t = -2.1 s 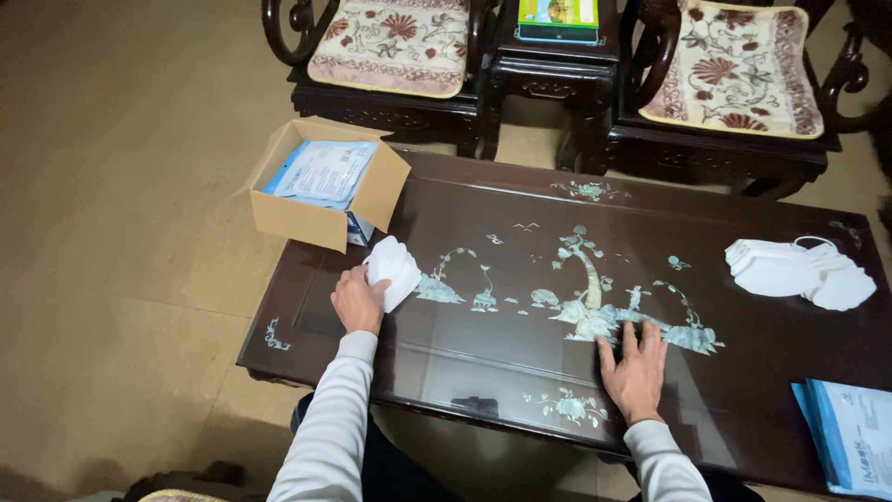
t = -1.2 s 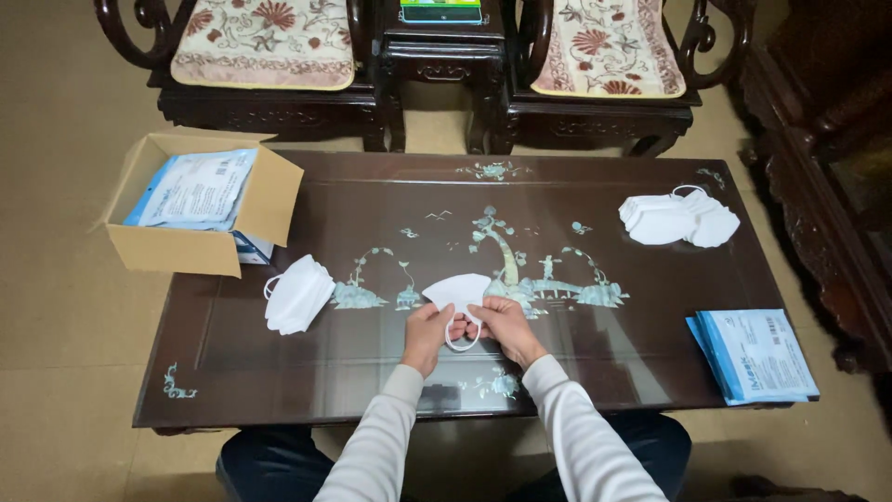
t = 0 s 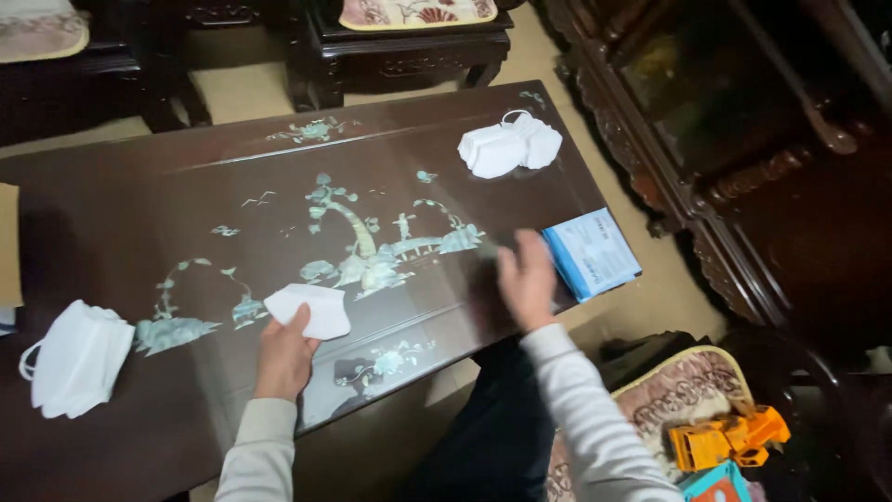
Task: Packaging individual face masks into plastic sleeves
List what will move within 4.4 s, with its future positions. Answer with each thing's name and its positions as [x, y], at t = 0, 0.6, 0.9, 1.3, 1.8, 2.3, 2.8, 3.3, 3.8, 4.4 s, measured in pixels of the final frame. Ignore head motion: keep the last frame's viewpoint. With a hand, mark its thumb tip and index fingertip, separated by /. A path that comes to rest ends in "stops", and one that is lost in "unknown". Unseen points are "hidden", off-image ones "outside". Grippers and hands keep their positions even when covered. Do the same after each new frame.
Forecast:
white folded face mask: [309, 310] [314, 311] [313, 313] [319, 313] [323, 315] [341, 314] hidden hidden hidden hidden
blue and white plastic sleeve: [594, 252] [583, 239] [591, 240] [428, 256] [410, 257] [370, 288] [343, 303] [349, 299] [349, 299] [403, 267]
left hand: [307, 302]/[300, 299] [311, 308]/[305, 299] [309, 310]/[304, 300] [316, 303]/[311, 302] [322, 304]/[320, 302] [342, 308]/[337, 307] [322, 299]/[327, 307] [341, 303]/[335, 303] [337, 305]/[335, 314] [266, 324]/[260, 322]
right hand: [500, 252]/[515, 236] [541, 247]/[548, 256] [571, 237]/[566, 233] [397, 277]/[405, 259] [383, 285]/[390, 277] [353, 317]/[357, 319] [343, 300]/[346, 270] [347, 302]/[348, 268] [344, 304]/[344, 273] [389, 274]/[398, 247]

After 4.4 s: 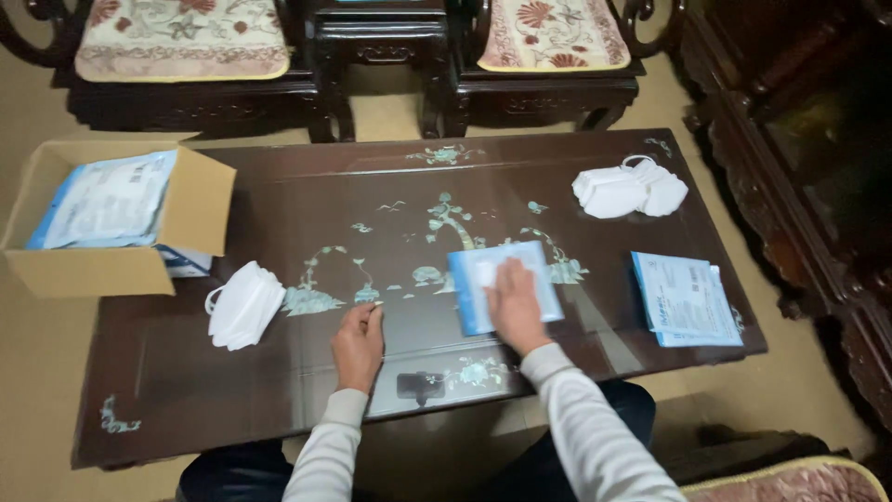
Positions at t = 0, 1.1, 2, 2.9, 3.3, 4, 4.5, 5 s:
blue and white plastic sleeve: [505, 287] [534, 283] [534, 283] [534, 283] [534, 283] [536, 282] [476, 292] [446, 307]
white folded face mask: [245, 304] [249, 296] [414, 282] [419, 292] [412, 297] [418, 302] [441, 308] hidden
left hand: [380, 311]/[375, 308] [244, 309]/[230, 302] [409, 291]/[409, 294] [411, 304]/[410, 295] [403, 285]/[407, 285] [416, 293]/[412, 291] [435, 306]/[432, 305] [420, 293]/[416, 300]
right hand: [490, 291]/[502, 268] [518, 283]/[529, 262] [424, 286]/[427, 289] [433, 292]/[424, 289] [428, 292]/[436, 280] [500, 291]/[509, 286] [458, 302]/[462, 303] [450, 304]/[456, 275]

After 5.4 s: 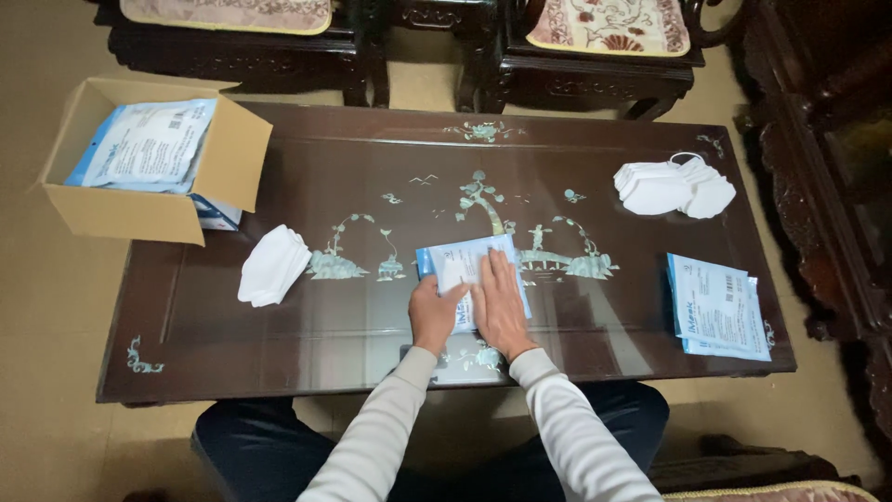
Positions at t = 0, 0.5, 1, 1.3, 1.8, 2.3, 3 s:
blue and white plastic sleeve: [472, 284] [474, 285] [472, 288] [493, 278] [576, 273] stops
white folded face mask: [273, 265] [273, 265] [273, 265] [273, 265] [273, 265] [276, 263] [281, 247]
left hand: [466, 287]/[449, 287] [462, 287]/[455, 285] [442, 284]/[438, 288] [405, 282]/[400, 273] [290, 260]/[277, 253] [274, 276]/[243, 267] [275, 263]/[263, 259]
right hand: [473, 287]/[482, 256] [469, 288]/[476, 259] [459, 292]/[471, 263] [484, 285]/[495, 259] [563, 271]/[575, 252] [563, 276]/[573, 257] [562, 276]/[587, 255]

